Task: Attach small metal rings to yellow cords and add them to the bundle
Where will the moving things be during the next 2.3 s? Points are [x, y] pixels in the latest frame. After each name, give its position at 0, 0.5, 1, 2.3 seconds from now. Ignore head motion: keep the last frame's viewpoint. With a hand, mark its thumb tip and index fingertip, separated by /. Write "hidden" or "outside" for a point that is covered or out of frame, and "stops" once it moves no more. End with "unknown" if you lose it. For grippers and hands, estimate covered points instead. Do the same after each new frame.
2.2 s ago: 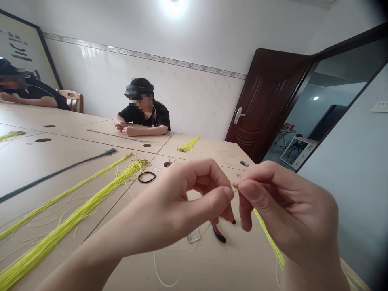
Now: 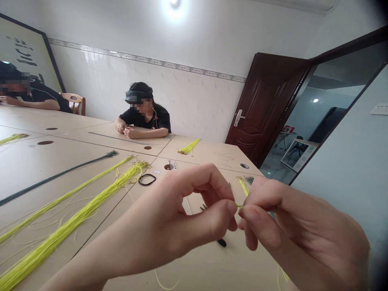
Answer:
single yellow cord: [239, 207] [239, 208] [236, 208] [234, 197]
left hand: [231, 209]/[233, 220] [230, 212]/[231, 221] [221, 215]/[225, 224] [235, 190]/[234, 210]
right hand: [242, 205]/[248, 238] [240, 203]/[251, 239] [239, 206]/[245, 234] [241, 201]/[235, 196]

